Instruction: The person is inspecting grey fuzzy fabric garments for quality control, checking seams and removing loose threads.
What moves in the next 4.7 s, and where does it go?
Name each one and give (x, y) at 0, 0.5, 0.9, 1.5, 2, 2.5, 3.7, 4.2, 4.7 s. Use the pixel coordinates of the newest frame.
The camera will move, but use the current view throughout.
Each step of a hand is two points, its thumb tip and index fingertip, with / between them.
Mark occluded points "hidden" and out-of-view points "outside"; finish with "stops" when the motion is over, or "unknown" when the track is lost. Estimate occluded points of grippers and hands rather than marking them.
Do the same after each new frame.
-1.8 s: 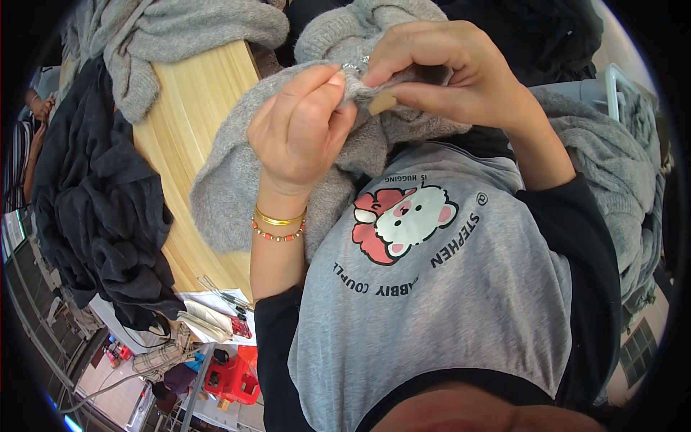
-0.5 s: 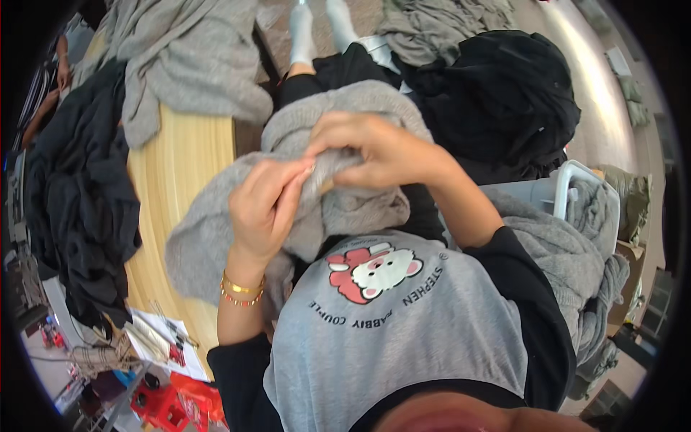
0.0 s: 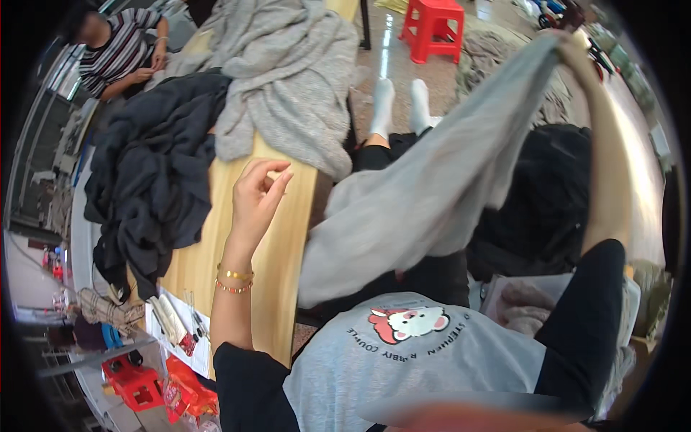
grey fuzzy cardigan: (426, 194) (543, 63) hidden hidden hidden hidden hidden hidden hidden
grey fuzzy cardigan: (289, 97) (291, 99) (277, 158) (280, 154) (244, 156) (288, 179) (358, 123) (435, 66) (385, 159)
left hand: (287, 177)/(286, 166) (301, 141)/(289, 131) (244, 224)/(244, 217) (294, 131)/(291, 111) (96, 129)/(112, 115) (260, 279)/(266, 264) unknown
right hand: (542, 46)/(532, 40) (547, 75)/(545, 62) (385, 147)/(389, 121) (367, 172)/(371, 154) (355, 167)/(364, 132) (341, 164)/(343, 138) (434, 147)/(429, 140) (530, 121)/(529, 105) (519, 190)/(520, 190)

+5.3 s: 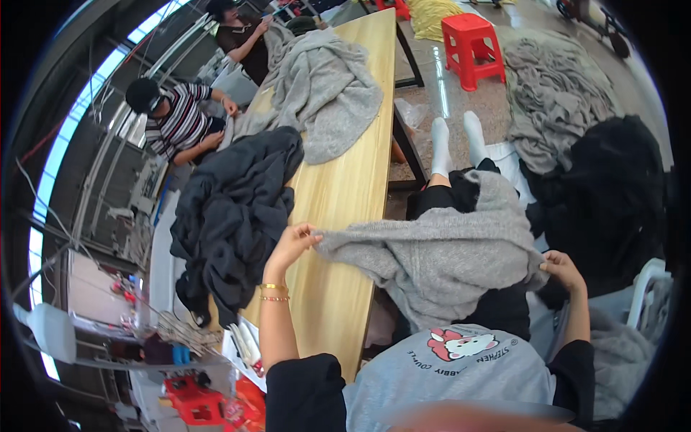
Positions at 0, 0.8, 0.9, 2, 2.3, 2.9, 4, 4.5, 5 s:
grey fuzzy cardigan: (443, 254) (436, 268) (454, 281) (435, 278) (435, 280) (435, 286) (436, 286) (438, 279) (440, 278)
left hand: (321, 235)/(321, 234) (372, 202)/(374, 187) (409, 219)/(405, 209) (420, 239)/(426, 239) (429, 252)/(431, 247) (436, 274)/(434, 251) (424, 272)/(425, 262) (427, 285)/(431, 275) (431, 290)/(434, 281)
right hand: (542, 267)/(542, 262) (599, 353)/(585, 345) (567, 365)/(546, 368) (448, 264)/(434, 254) (450, 268)/(443, 259) (454, 264)/(448, 259) (445, 267)/(437, 255) (449, 274)/(446, 264) (461, 281)/(455, 274)

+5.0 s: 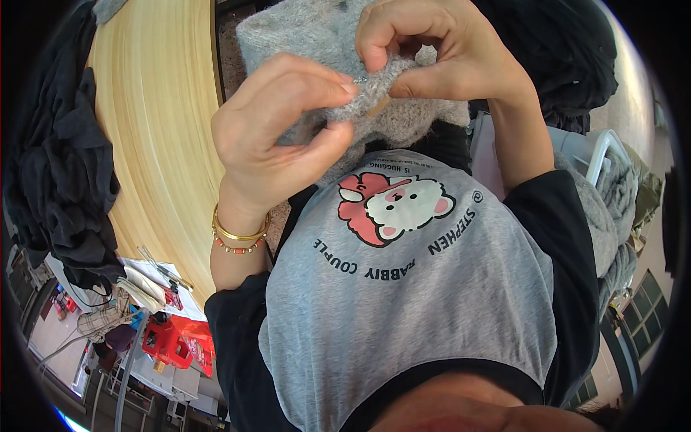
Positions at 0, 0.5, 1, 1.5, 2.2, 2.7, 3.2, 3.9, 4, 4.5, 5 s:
grey fuzzy cardigan: (351, 86) (348, 71) (335, 82) (360, 74) (358, 92) (361, 67) (347, 79) (340, 87) (338, 89) (333, 102) (336, 88)
left hand: (336, 112)/(341, 94) (345, 90)/(347, 76) (223, 23)/outside (318, 37)/(330, 30) (284, 35)/(312, 30) (296, 39)/(313, 24) (288, 31)/(311, 20) (284, 37)/(311, 32) (289, 40)/(311, 35) (280, 34)/(296, 21) (271, 40)/(288, 36)
right hand: (395, 88)/(385, 75) (387, 94)/(386, 84) (460, 92)/(455, 78) (495, 0)/outside (366, 76)/(347, 54) (431, 105)/(410, 74) (385, 98)/(368, 77) (366, 78)/(357, 67) (365, 79)/(355, 68) (353, 85)/(343, 70) (374, 64)/(367, 56)

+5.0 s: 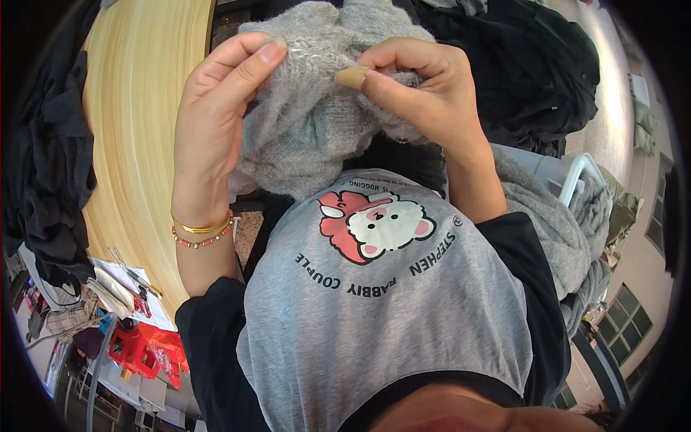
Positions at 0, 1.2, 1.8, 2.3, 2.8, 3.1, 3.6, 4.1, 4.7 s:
grey fuzzy cardigan: (324, 103) (323, 94) (329, 90) (349, 89) (348, 76) (348, 77) (348, 95) (335, 101) (320, 123)
left hand: (269, 47)/(285, 46) (283, 45)/(288, 34) (287, 56)/(308, 50) (297, 54)/(320, 38) (332, 74)/(336, 51) (343, 82)/(345, 56) (339, 93)/(332, 60) (335, 100)/(311, 67) (301, 114)/(301, 99)
right hand: (363, 81)/(358, 73) (357, 105)/(354, 101) (354, 111)/(352, 109) (433, 137)/(406, 104) (378, 122)/(369, 97) (383, 114)/(380, 98) (393, 98)/(385, 83) (376, 85)/(366, 74) (345, 108)/(321, 90)

